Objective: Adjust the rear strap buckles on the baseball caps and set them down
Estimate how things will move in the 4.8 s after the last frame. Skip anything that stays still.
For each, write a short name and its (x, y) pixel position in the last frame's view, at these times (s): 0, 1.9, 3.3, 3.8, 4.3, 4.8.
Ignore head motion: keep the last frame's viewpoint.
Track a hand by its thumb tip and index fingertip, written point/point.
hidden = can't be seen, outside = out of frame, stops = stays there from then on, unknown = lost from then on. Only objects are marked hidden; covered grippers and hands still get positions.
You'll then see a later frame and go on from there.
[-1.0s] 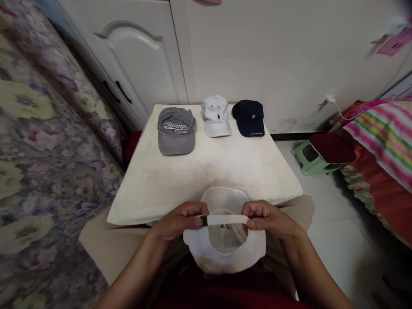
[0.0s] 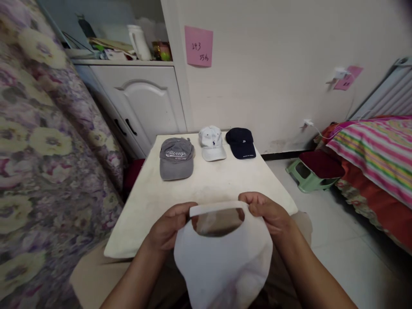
white CK baseball cap: (223, 260) (215, 242) (203, 213) (215, 229) (227, 230) (229, 228)
left hand: (187, 222)/(197, 219) (174, 217)/(209, 219) (173, 184)/(178, 183) (178, 194)/(189, 188) (198, 194)/(202, 191) (202, 194)/(211, 192)
right hand: (248, 209)/(242, 211) (242, 212)/(236, 216) (231, 225)/(218, 221) (252, 225)/(243, 217) (262, 228)/(255, 220) (263, 228)/(255, 219)

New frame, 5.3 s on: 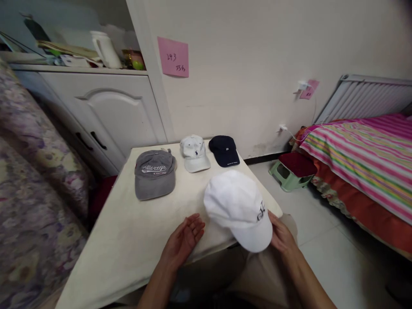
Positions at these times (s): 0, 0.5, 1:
white CK baseball cap: (238, 208) (247, 189) (247, 190)
left hand: (192, 219)/(197, 215) (200, 221)/(203, 219) (232, 199)/(231, 193)
right hand: (266, 215)/(261, 208) (268, 197)/(267, 194) (273, 204)/(273, 197)

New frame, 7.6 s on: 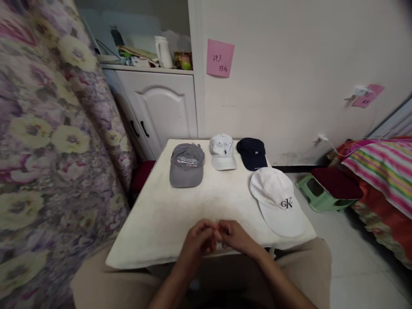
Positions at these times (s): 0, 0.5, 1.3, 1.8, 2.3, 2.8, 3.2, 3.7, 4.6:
gray Always baseball cap: (187, 164) (187, 164) (187, 161) (183, 143) (229, 217) (232, 247) (233, 252) (242, 263) (251, 247)
left hand: (213, 228)/(213, 228) (185, 204)/(184, 198) (181, 184)/(178, 182) (178, 156)/(176, 153) (221, 249)/(220, 242) (202, 226)/(207, 219) (206, 235)/(209, 229) (199, 254)/(204, 248) (203, 238)/(205, 230)
right hand: (219, 237)/(217, 238) (219, 235)/(216, 234) (219, 235)/(216, 236) (219, 235)/(215, 234) (248, 205)/(237, 205) (254, 235)/(246, 228) (256, 223)/(246, 223) (271, 240)/(262, 235) unknown

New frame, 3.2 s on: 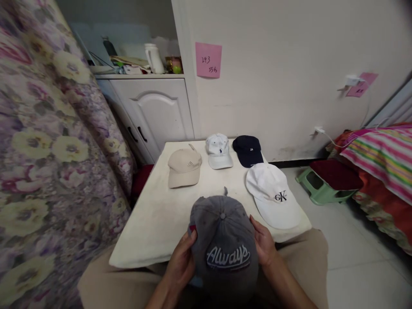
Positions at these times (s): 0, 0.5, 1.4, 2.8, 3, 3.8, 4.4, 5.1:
gray Always baseball cap: (223, 245) (226, 254) (229, 237) (237, 277) (236, 276) (234, 271) (226, 273) (227, 272)
left hand: (200, 232)/(202, 227) (188, 249)/(194, 243) (189, 233)/(193, 226) (225, 255)/(226, 257) (227, 253)/(226, 259) (221, 245)/(221, 254) stops
right hand: (248, 218)/(239, 219) (259, 232)/(251, 229) unknown

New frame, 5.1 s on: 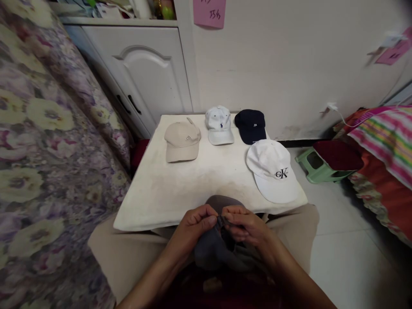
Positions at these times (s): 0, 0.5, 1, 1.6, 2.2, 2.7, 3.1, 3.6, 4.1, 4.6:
left hand: (218, 218)/(217, 224) (222, 220)/(220, 228) (222, 219)/(218, 227) (223, 221)/(219, 229) (223, 223)/(219, 232) (223, 224)/(219, 232) (224, 224)/(219, 233) (223, 221)/(216, 229) (221, 221)/(213, 225) (219, 219)/(213, 233)
right hand: (225, 216)/(228, 226) (227, 221)/(231, 229) (229, 223)/(231, 224) (228, 220)/(229, 224) (227, 224)/(228, 229) (227, 226)/(229, 232) (227, 227)/(229, 233) (224, 235)/(224, 220) (221, 237)/(220, 226) (223, 231)/(218, 221)

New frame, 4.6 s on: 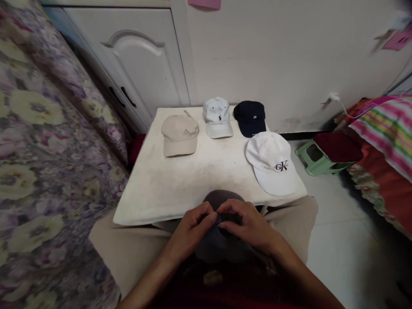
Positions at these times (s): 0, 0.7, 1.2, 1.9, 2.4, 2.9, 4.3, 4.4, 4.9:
left hand: (218, 212)/(211, 227) (214, 212)/(208, 223) (211, 210)/(212, 213) (214, 225)/(212, 226) (209, 225)/(209, 224) (209, 222)/(210, 221) (212, 222)/(212, 219) (212, 221)/(211, 218) (215, 219)/(212, 218)
right hand: (221, 224)/(216, 215) (221, 222)/(219, 214) (220, 222)/(219, 214) (218, 226)/(215, 216) (222, 216)/(216, 216) (220, 217)/(219, 217) (211, 211)/(216, 214) (213, 211)/(218, 214) (218, 214)/(222, 215)

